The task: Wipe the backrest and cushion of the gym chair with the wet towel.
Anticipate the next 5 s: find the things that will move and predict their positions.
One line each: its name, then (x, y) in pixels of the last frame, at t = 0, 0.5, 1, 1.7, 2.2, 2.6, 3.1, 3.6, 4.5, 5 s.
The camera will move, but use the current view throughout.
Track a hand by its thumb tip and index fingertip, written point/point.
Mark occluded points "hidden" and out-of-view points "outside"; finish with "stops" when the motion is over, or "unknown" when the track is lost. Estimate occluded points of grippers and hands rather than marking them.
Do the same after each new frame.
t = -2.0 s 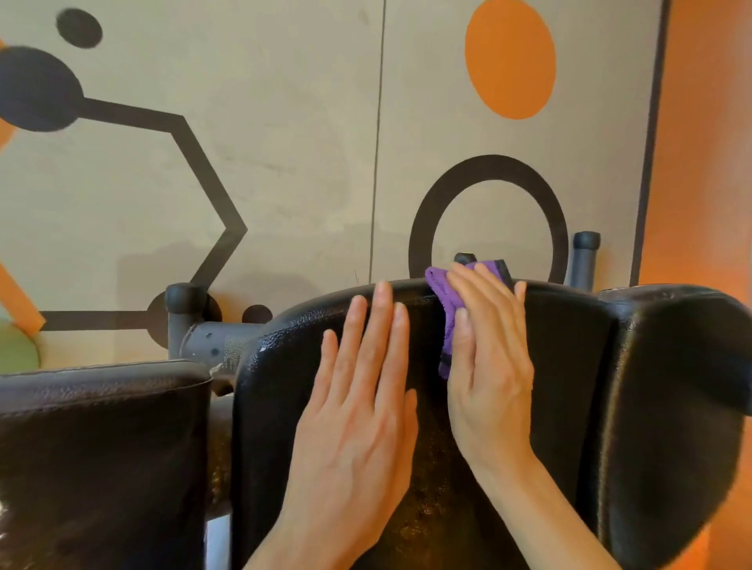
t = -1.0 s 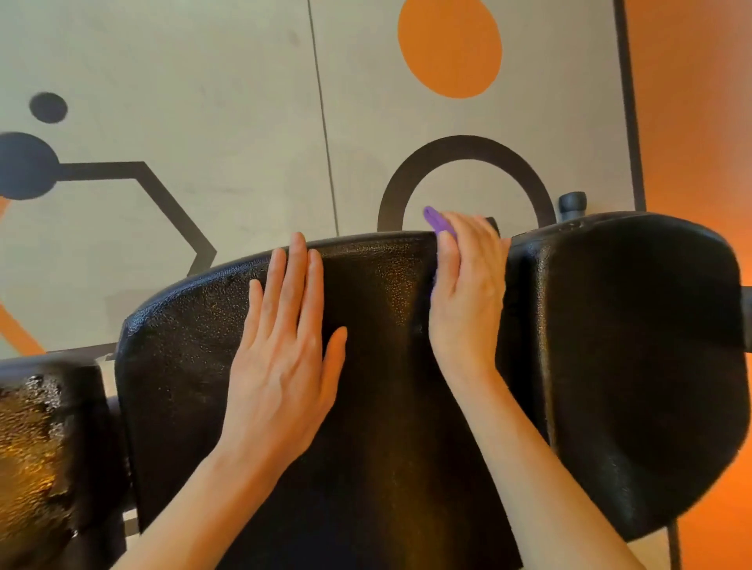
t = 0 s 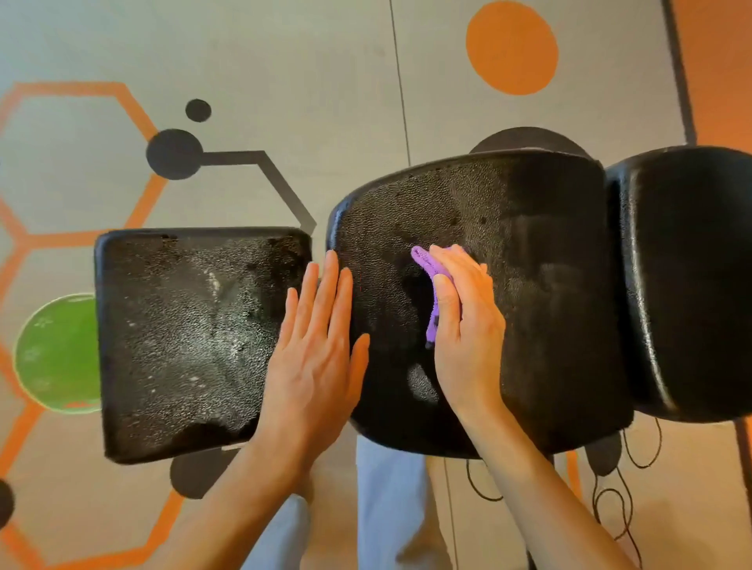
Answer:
purple towel: (439, 289) (301, 320) (284, 363) (284, 300) (280, 341) (265, 350) (254, 297) (303, 300) (232, 394) (150, 426)
left hand: (363, 332)/(342, 269) (218, 358)/(200, 296) (191, 342)/(177, 283) (190, 343)/(179, 282) (190, 340)/(180, 282) (189, 343)/(181, 282) (169, 342)/(179, 280) (163, 346)/(192, 295) (161, 351)/(195, 300) (157, 352)/(193, 305)
right hand: (445, 277)/(433, 251) (303, 307)/(304, 280) (263, 376)/(288, 332) (267, 326)/(281, 282) (261, 364)/(271, 317) (245, 379)/(251, 328) (233, 315)/(250, 271) (285, 304)/(324, 275) (189, 396)/(244, 373) (106, 430)/(165, 397)

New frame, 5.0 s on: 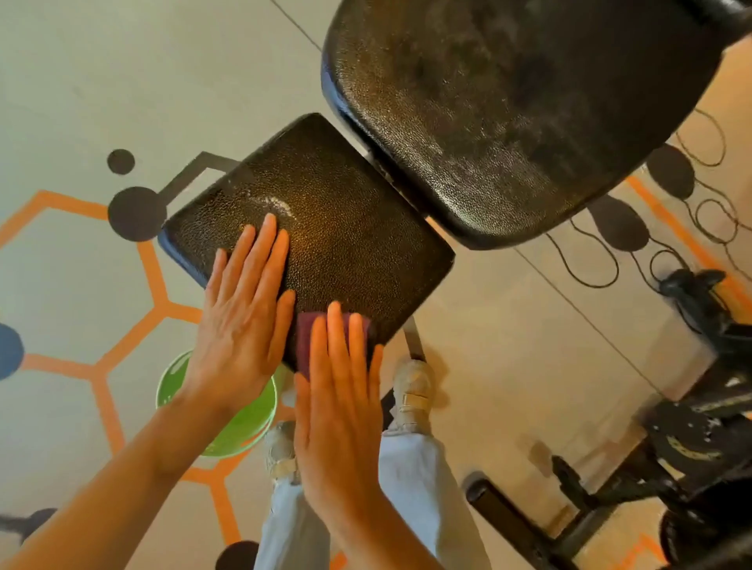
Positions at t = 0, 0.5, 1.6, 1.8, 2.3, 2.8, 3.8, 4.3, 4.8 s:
purple towel: (333, 347) (400, 296) (357, 403) (439, 266) (342, 288) (267, 311) (325, 165) (273, 207) (257, 237)
left hand: (286, 289)/(280, 232) (326, 314)/(346, 267) (328, 314)/(352, 270) (322, 312)/(348, 268) (211, 252)/(203, 197) (213, 253)/(208, 199) (204, 255)/(191, 199) (201, 257)/(190, 201) (200, 256)/(187, 204)
right hand: (303, 372)/(324, 318) (374, 300)/(414, 268) (327, 405)/(392, 377) (417, 271)/(459, 250) (316, 299)/(345, 253) (237, 336)/(259, 280) (314, 165)/(341, 123) (255, 214)/(273, 165) (237, 256)/(231, 201)

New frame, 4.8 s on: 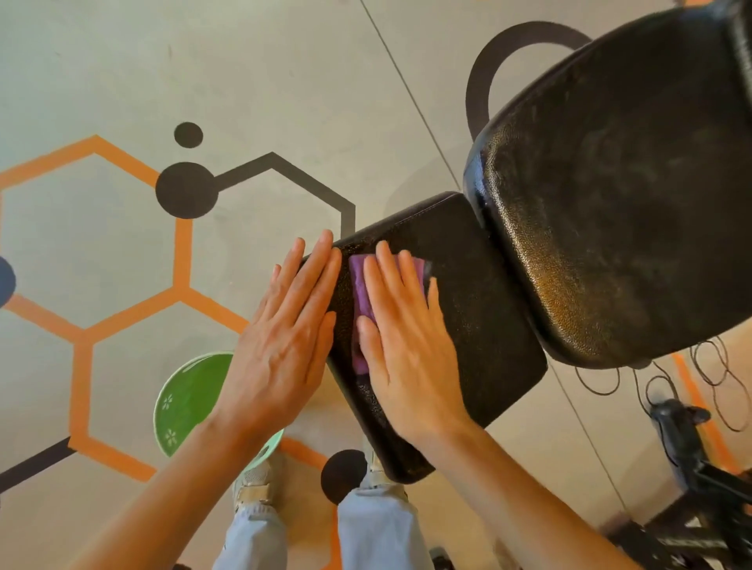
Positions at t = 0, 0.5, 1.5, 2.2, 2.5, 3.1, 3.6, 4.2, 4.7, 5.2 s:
purple towel: (388, 306) (394, 313) (344, 301) (328, 302) (358, 356) (320, 307) (349, 284) (404, 245) (422, 225) (431, 242)
left hand: (327, 308)/(329, 250) (324, 309)/(301, 249) (326, 352)/(298, 302) (309, 389)/(301, 334) (310, 389)/(306, 336) (306, 405)/(289, 348) (309, 336)/(276, 281) (322, 325)/(290, 274) (331, 327)/(287, 273) (321, 333)/(287, 274)
right hand: (363, 318)/(371, 261) (370, 333)/(366, 273) (325, 317)/(304, 264) (305, 325)/(280, 278) (338, 381)/(312, 337) (309, 330)/(282, 281) (346, 274)/(338, 224) (393, 244)/(386, 199) (402, 206)/(390, 203) (427, 218)/(411, 199)

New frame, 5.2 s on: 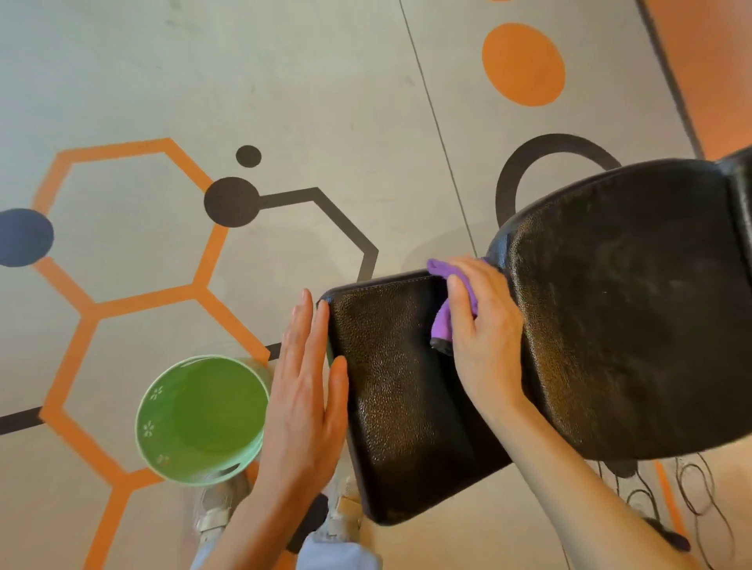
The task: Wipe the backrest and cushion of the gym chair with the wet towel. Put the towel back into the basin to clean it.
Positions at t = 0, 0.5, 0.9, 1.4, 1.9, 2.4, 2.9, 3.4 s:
purple towel: (452, 301) (310, 441) (161, 568) outside (210, 518) (245, 444) (262, 433) (267, 432)
left hand: (342, 357)/(324, 299) (225, 459)/(244, 367) (151, 524)/(199, 474) outside (155, 495)/(150, 446) (189, 440)/(197, 419) (212, 427)/(233, 411) (222, 428)/(230, 407)
right hand: (455, 279)/(444, 260) (297, 430)/(310, 374) (153, 534)/(162, 478) outside (268, 512)/(265, 483) (292, 455)/(287, 451) (300, 449)/(292, 444) (276, 455)/(270, 451)

